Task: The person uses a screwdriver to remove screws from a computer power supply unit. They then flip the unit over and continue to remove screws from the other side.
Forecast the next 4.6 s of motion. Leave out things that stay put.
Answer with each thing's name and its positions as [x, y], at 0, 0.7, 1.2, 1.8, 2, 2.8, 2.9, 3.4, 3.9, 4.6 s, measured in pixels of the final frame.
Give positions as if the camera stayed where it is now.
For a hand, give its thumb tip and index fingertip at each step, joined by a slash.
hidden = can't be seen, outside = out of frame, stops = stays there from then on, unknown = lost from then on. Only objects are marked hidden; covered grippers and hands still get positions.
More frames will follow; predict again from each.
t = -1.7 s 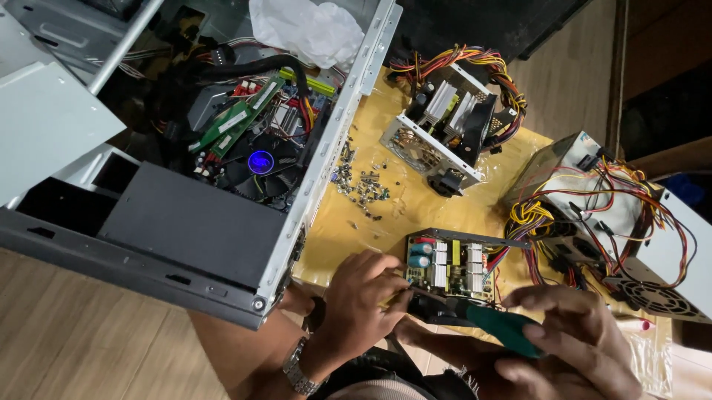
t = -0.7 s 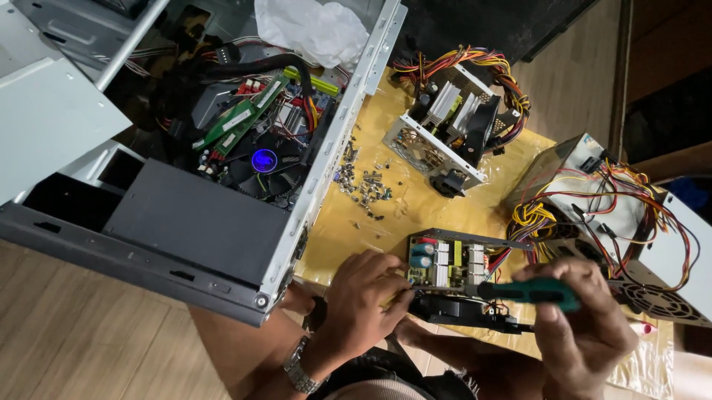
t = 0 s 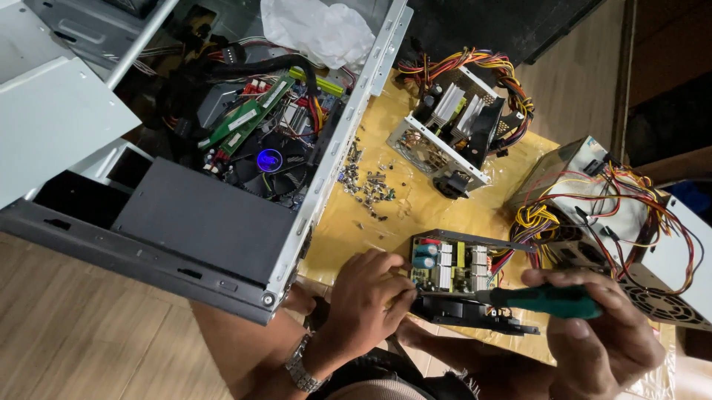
green-handled screwdriver: [525, 298] [512, 255] [485, 231] [483, 230] [484, 224] [486, 222] [481, 227] [499, 246] [501, 246] [504, 244]
left hand: [416, 291]/[407, 293] [409, 276]/[404, 284] [406, 270]/[397, 287] [408, 275]/[403, 281] [412, 279]/[408, 278] [408, 275]/[402, 281] [406, 275]/[403, 281] [419, 291]/[412, 303] [424, 297]/[417, 302] [416, 298]/[414, 308]
right hand: [577, 324]/[593, 290] [550, 276]/[595, 248] [508, 237]/[544, 212] [478, 225]/[528, 214] [495, 234]/[524, 195] [520, 238]/[533, 188] [492, 248]/[523, 202] [502, 251]/[523, 222] [503, 251]/[526, 221] [493, 247]/[537, 218]

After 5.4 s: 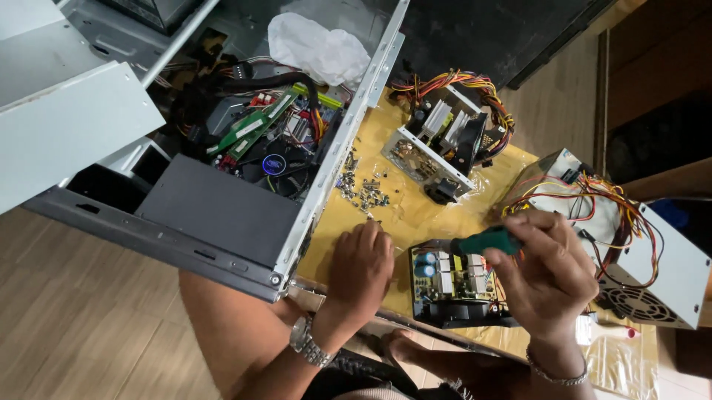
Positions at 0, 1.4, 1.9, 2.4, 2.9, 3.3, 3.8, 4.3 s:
green-handled screwdriver: [481, 242] [482, 240] [494, 242] [496, 246] [459, 232] [445, 228] [445, 226] [448, 223]
left hand: [385, 242]/[381, 249] [416, 263]/[402, 250] [413, 264]/[408, 249] [416, 264]/[414, 249] [419, 261]/[401, 249] [417, 264]/[395, 248] stops
right hand: [487, 253]/[513, 224] [489, 248]/[519, 223] [502, 262]/[486, 221] [502, 257]/[481, 225] [472, 236]/[472, 206] [465, 252]/[465, 208] [475, 236]/[463, 207] [465, 233]/[469, 196]

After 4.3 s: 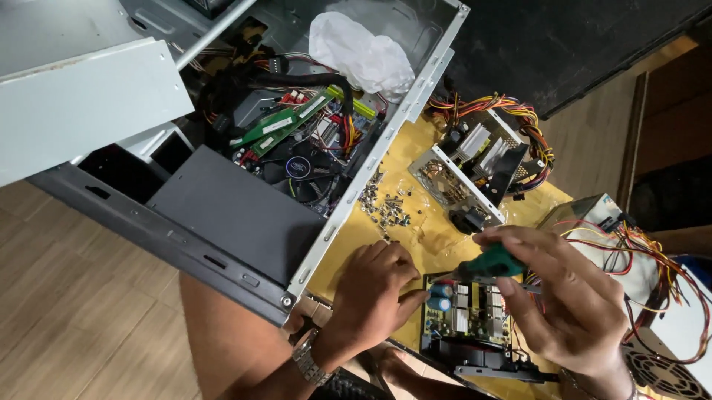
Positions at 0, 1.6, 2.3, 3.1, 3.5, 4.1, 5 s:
green-handled screwdriver: [481, 268] [586, 379] [510, 330] stops
black power supply with red fan: [471, 322] [471, 322] [517, 328] [479, 326] [483, 330] [485, 332] [486, 337]
right hand: [498, 282]/[509, 242] [623, 394]/outside [559, 356]/[569, 359] [485, 325]/[506, 318] [491, 326]/[517, 330] [503, 331]/[530, 339] [503, 337]/[513, 332]

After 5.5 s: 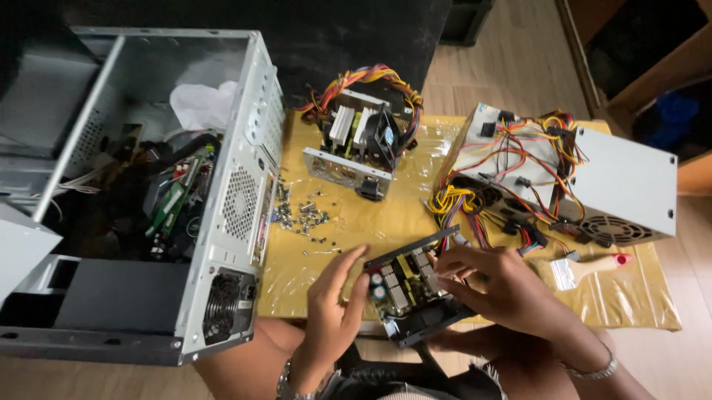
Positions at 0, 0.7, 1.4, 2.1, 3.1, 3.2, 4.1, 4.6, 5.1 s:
green-handled screwdriver: [472, 262] [472, 262] [466, 261] [492, 256] [487, 138] [483, 147] [481, 143] [467, 147] [463, 134]
black power supply with red fan: [418, 289] [411, 264] [414, 246] [405, 230] [397, 225] [396, 224] [391, 224] [390, 225] [402, 236]
left hand: [365, 279]/[366, 253] [388, 291]/[383, 285] [367, 245]/[369, 237] [379, 213]/[388, 204] [422, 217]/[430, 192] [423, 217]/[433, 192] [418, 213]/[431, 191] [415, 213]/[427, 188] [423, 216]/[424, 187]
right hand: [443, 285]/[441, 274] [470, 275]/[480, 266] [479, 286]/[491, 261] [501, 252]/[523, 227] [459, 135]/[502, 65] [458, 145]/[499, 84] [444, 138]/[494, 88] [434, 129]/[466, 85] [444, 131]/[460, 72]

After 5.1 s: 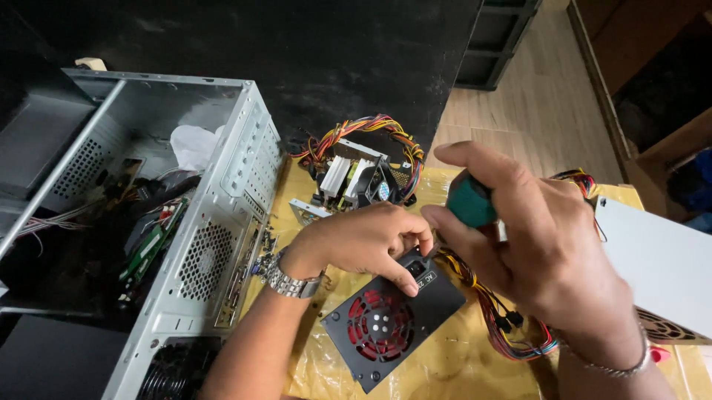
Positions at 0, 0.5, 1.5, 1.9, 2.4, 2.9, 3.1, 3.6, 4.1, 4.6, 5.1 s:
green-handled screwdriver: [467, 207] [483, 197] [485, 196] [482, 197] [486, 201] [477, 193] [481, 200] [515, 187] [517, 200] [455, 243] [449, 241]
black power supply with red fan: [392, 317] [394, 320] [393, 327] [392, 326] [393, 329] [393, 332] [392, 331] [395, 334] [398, 332] [388, 346] [388, 346]
left hand: [415, 297]/[421, 262] [421, 301]/[428, 266] [410, 307]/[434, 264] [411, 308]/[436, 264] [425, 280]/[435, 265] [433, 273]/[431, 269] [432, 273]/[431, 271] [438, 271]/[430, 273] [442, 269]/[434, 272] [340, 256]/[338, 265] [312, 239]/[307, 254]
right hand: [435, 218]/[454, 153] [465, 214]/[500, 114] [499, 184]/[494, 119] [498, 176]/[491, 120] [502, 177]/[496, 123] [473, 196]/[488, 113] [481, 202]/[487, 108] [520, 182]/[555, 88] [517, 194]/[544, 101] [458, 244]/[458, 168] [451, 238]/[457, 166]

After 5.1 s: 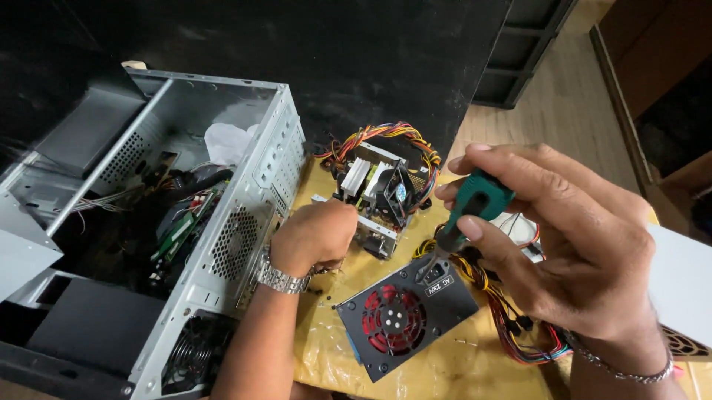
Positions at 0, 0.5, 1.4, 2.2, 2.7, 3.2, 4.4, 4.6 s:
green-handled screwdriver: [465, 218] [465, 211] [469, 230] [471, 219] [474, 217] [472, 220] [477, 228] [480, 230]
left hand: [330, 233]/[325, 245] [398, 255]/[393, 262] [407, 302]/[425, 270] [408, 304]/[432, 268] [408, 304]/[430, 271] [408, 305]/[426, 275] [411, 308]/[431, 280] [411, 308]/[431, 282]
right hand: [466, 216]/[475, 151] [463, 209]/[482, 143] [423, 229]/[475, 198] [496, 212]/[483, 148] [487, 224]/[484, 157] [483, 224]/[484, 159] [491, 243]/[478, 175] [494, 243]/[478, 177]

